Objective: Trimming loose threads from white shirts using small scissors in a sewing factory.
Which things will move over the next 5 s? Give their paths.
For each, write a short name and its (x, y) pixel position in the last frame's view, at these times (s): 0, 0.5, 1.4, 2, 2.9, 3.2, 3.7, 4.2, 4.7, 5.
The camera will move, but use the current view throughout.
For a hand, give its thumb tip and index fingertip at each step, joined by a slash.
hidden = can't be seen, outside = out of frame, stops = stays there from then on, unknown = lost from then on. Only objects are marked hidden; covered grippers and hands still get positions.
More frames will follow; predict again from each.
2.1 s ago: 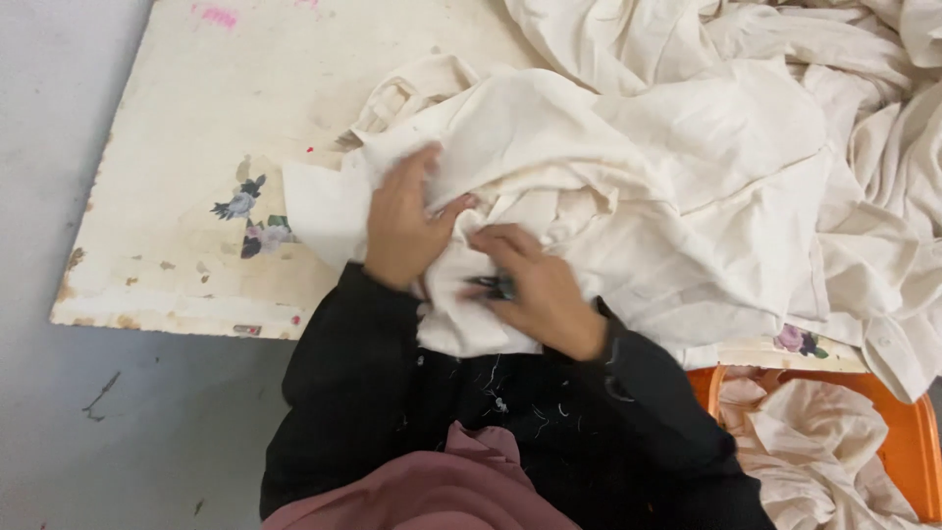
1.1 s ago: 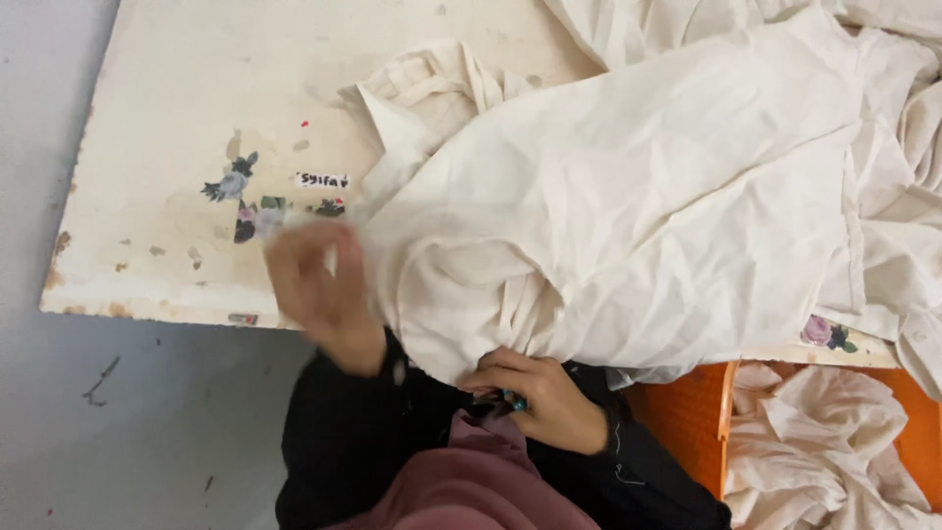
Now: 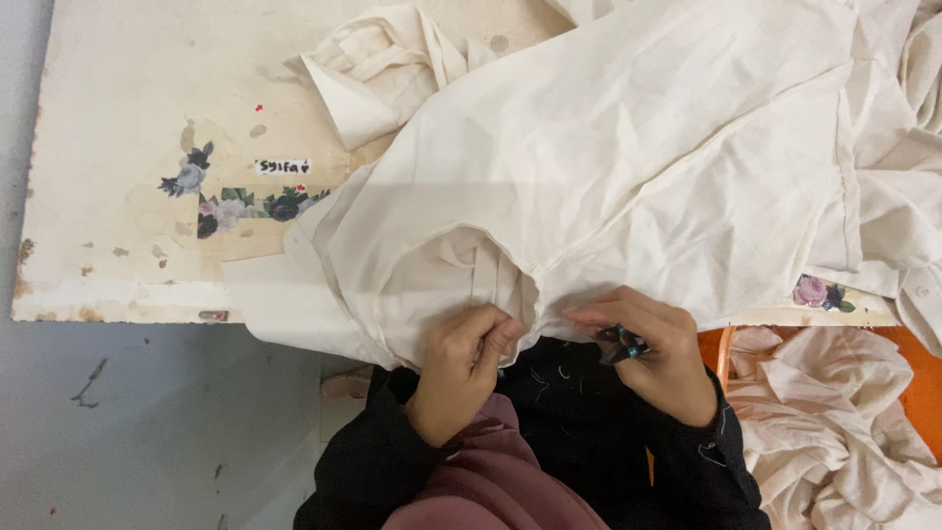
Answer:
white button-up shirt: (589, 191) (599, 188) (587, 186) (559, 214) (514, 225) (598, 272) (562, 270) (585, 217) (585, 247) (571, 191)
small black and teal thread scissors: (620, 343) (619, 319) (575, 327) (627, 339) (799, 148) (731, 169) (631, 199) outside (644, 52) outside
left hand: (513, 315)/(511, 341) (529, 288)/(538, 312) (515, 298)/(512, 329) (369, 318)/(344, 276) (374, 307)/(359, 270) (493, 388)/(445, 402) (418, 306)/(395, 271) (274, 191)/(275, 193) (552, 55)/outside (556, 21)/outside
right hand: (599, 333)/(568, 319) (554, 313)/(572, 266) (553, 331)/(567, 299) (594, 351)/(640, 314) (748, 159)/(808, 126) (906, 354)/(923, 353) (591, 217)/(593, 175) outside (542, 111)/(555, 62) (648, 0)/outside

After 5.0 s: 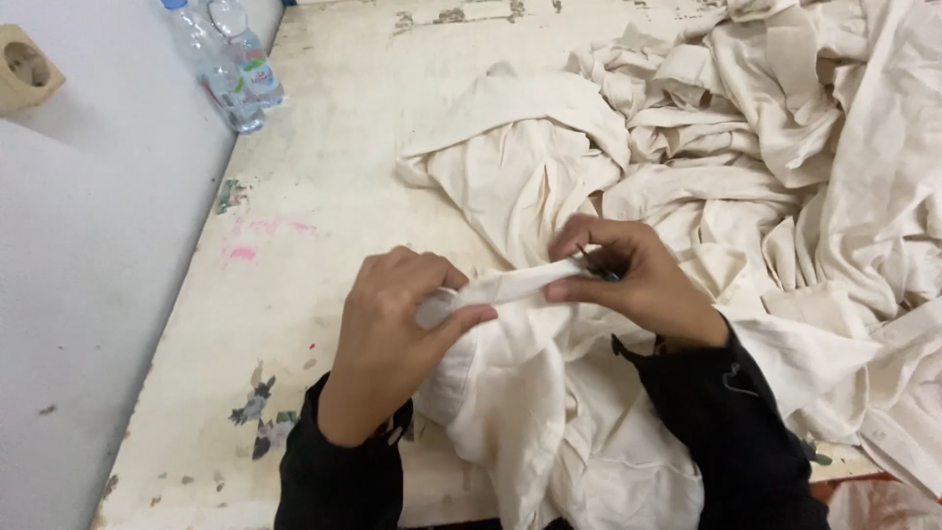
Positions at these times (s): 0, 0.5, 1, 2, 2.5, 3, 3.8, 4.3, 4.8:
white button-up shirt: (545, 390) (531, 369) (520, 376) (490, 391) (504, 408) (494, 413) (513, 407) (499, 406) (492, 398)
small black and teal thread scissors: (598, 266) (596, 245) (609, 296) (917, 284) (914, 426) (803, 425) (845, 380) (844, 445) (705, 457)
left hand: (497, 314)/(461, 297) (360, 287)/(381, 299) (353, 230)/(356, 236) (114, 285)/(125, 279) (173, 407)/(159, 395) (559, 475)/(570, 449) (446, 373)/(415, 347) (602, 414)/(625, 412) (612, 443)/(594, 408)
right hand: (546, 295)/(558, 274) (564, 241)/(575, 231) (559, 335)/(539, 277) (877, 285)/(882, 239) (897, 406)/(859, 401) (758, 405)/(763, 378) (797, 363)/(816, 303) (782, 421)/(777, 354) (681, 462)/(704, 431)

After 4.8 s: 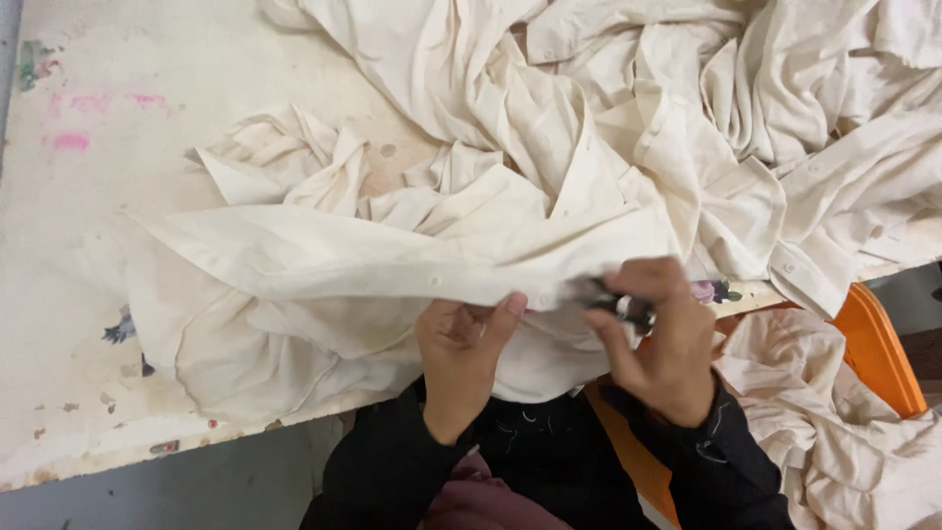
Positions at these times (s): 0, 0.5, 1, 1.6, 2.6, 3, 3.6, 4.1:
white button-up shirt: (412, 272) (407, 274) (407, 275) (411, 281) (394, 275) (391, 274) (401, 275) (407, 282)
small black and teal thread scissors: (615, 303) (563, 309) (620, 392) (547, 329) (585, 337) (560, 314) (581, 329) (513, 373)
left hand: (520, 300)/(504, 266) (525, 308)/(521, 301) (524, 306)/(524, 297) (509, 313)/(514, 315) (471, 354)/(452, 290) (383, 327)/(403, 336) (435, 344)/(421, 329) (444, 363)/(427, 344)
right hand: (591, 311)/(617, 277) (563, 315)/(572, 308) (569, 418)/(573, 373) (521, 339)/(523, 315) (536, 322)/(551, 324) (518, 305)/(537, 283) (538, 334)/(572, 297) (486, 381)/(489, 363)

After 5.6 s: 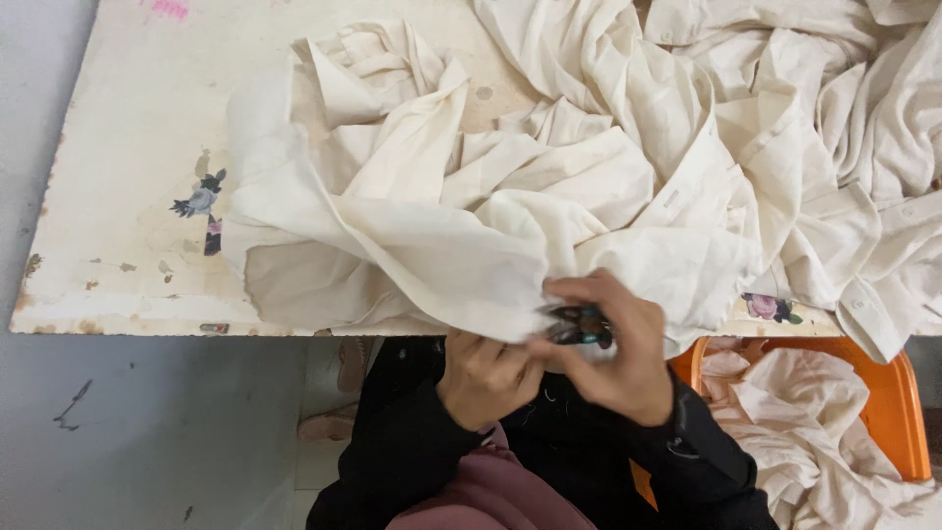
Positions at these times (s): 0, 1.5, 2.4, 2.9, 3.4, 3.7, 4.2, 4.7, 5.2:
white button-up shirt: (471, 228) (451, 251) (455, 249) (458, 246) (460, 244) (457, 243) (412, 275) (518, 240) (492, 58)
small black and teal thread scissors: (577, 324) (545, 342) (534, 325) (507, 341) (503, 347) (524, 363) (675, 271) (708, 172) (853, 87)
left hand: (542, 329)/(547, 333) (446, 325)/(450, 302) (368, 273)/(390, 288) (400, 318)/(412, 322) (410, 322)/(422, 315) (444, 330)/(442, 323) (221, 328)/(125, 350) (430, 159)/(408, 127) outside
right hand: (530, 338)/(548, 292) (521, 346)/(534, 321) (525, 331)/(519, 307) (486, 354)/(491, 328) (485, 354)/(486, 337) (487, 386)/(513, 343) (632, 252)/(649, 211) (676, 149)/(688, 139) (830, 70)/(848, 44)

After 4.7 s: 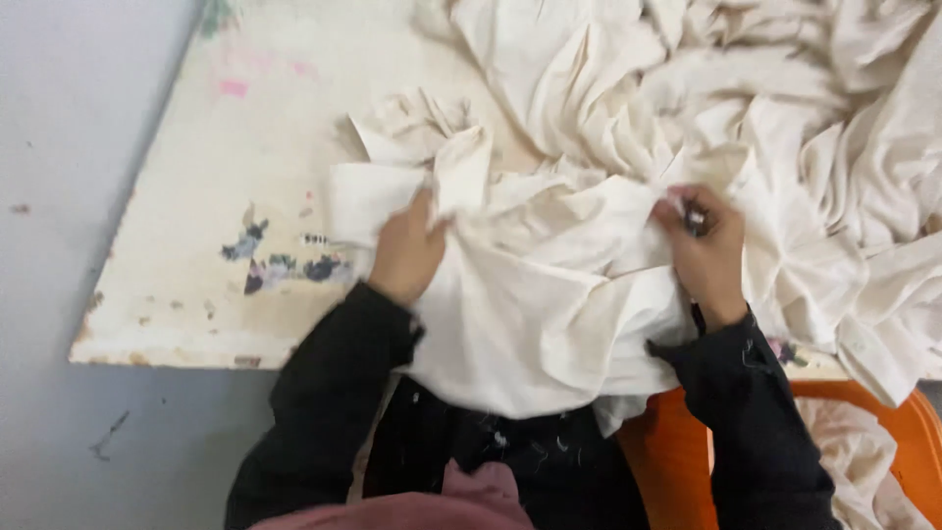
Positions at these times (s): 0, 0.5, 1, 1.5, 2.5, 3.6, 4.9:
white button-up shirt: (523, 280) (497, 124) (446, 113) (424, 94) (475, 52) (501, 93) (505, 134)
small black and teal thread scissors: (693, 218) (809, 144) (559, 122) (548, 105) (676, 26) (734, 9) (627, 63)
left hand: (444, 208)/(425, 182) (316, 25)/(240, 4) (486, 191)/(486, 174) (278, 10)/outside (463, 4)/(479, 31) (400, 22)/outside (532, 66)/(540, 62)
right hand: (662, 198)/(672, 189) (788, 130)/(799, 110) (551, 142)/(552, 129) (504, 131)/(485, 76) (612, 26)/outside outside/(674, 5) (558, 77)/(565, 62)

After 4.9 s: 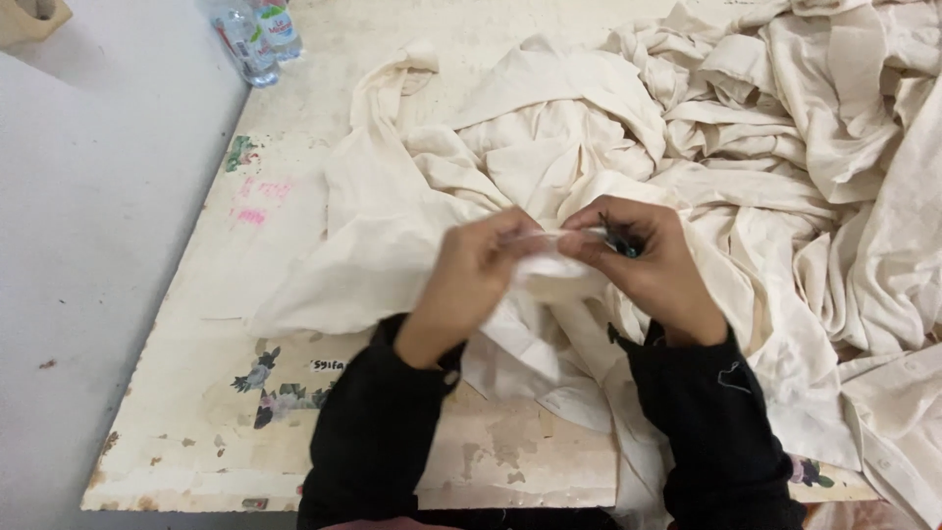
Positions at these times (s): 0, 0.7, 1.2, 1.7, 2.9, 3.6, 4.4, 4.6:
white button-up shirt: (508, 302) (469, 261) (478, 261) (507, 304) (472, 284) (443, 279) (514, 266) (515, 259)
small black and teal thread scissors: (620, 238) (710, 205) (771, 186) (627, 248) (751, 205) (608, 243) (691, 194) (724, 188)
left hand: (531, 244)/(538, 241) (326, 175)/(288, 210) (264, 165)/(230, 222) (504, 248)/(525, 244) (155, 299)/(131, 333) (431, 326)/(446, 319) (449, 206)/(436, 214) (377, 163)/(391, 201)
right hand: (556, 248)/(562, 234) (664, 220)/(682, 188) (725, 183)/(721, 190) (561, 272)/(570, 272) (707, 155)/(710, 171) (555, 253)/(546, 229) (643, 195)/(643, 193) (674, 185)/(675, 194)

